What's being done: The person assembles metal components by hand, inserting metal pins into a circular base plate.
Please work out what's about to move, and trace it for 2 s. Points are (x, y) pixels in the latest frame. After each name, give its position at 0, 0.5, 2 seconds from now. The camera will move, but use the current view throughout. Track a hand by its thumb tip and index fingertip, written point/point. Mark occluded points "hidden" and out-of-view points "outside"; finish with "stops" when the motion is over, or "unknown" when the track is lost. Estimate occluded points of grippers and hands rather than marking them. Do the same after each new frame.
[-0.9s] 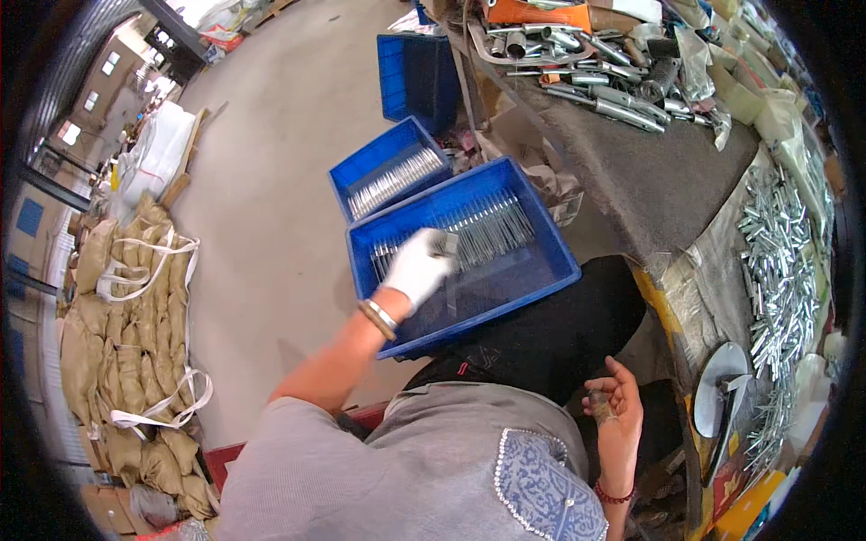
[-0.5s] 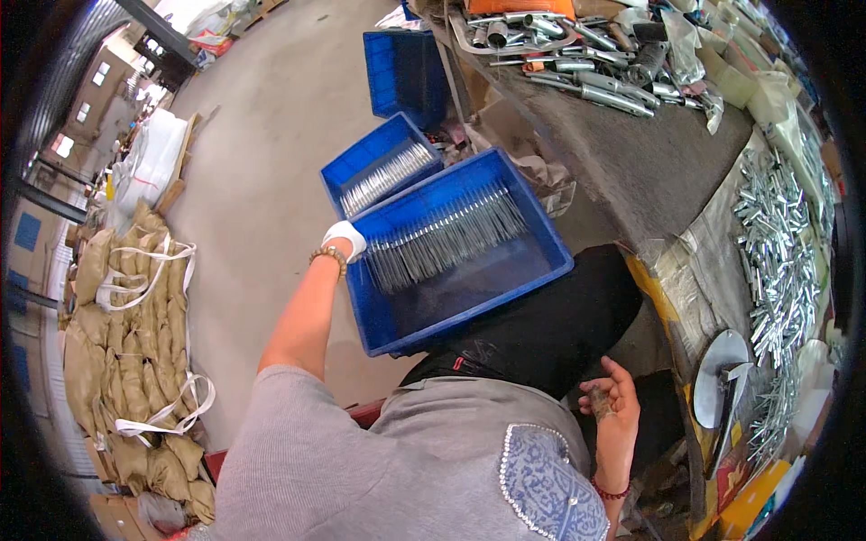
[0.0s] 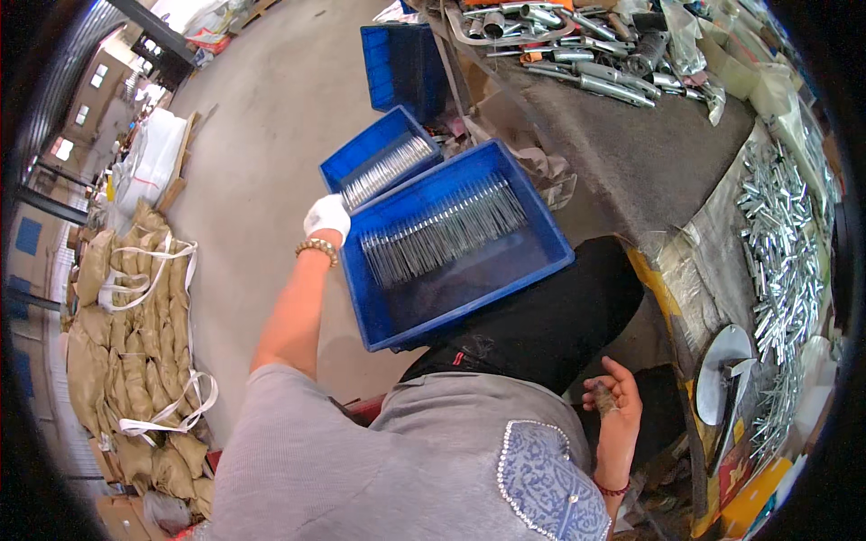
left hand: (339, 211)/(339, 211) (639, 193)/(639, 179) (689, 358)/(698, 348)
right hand: (597, 386)/(604, 359) (587, 395)/(597, 368) (698, 420)/(712, 409)

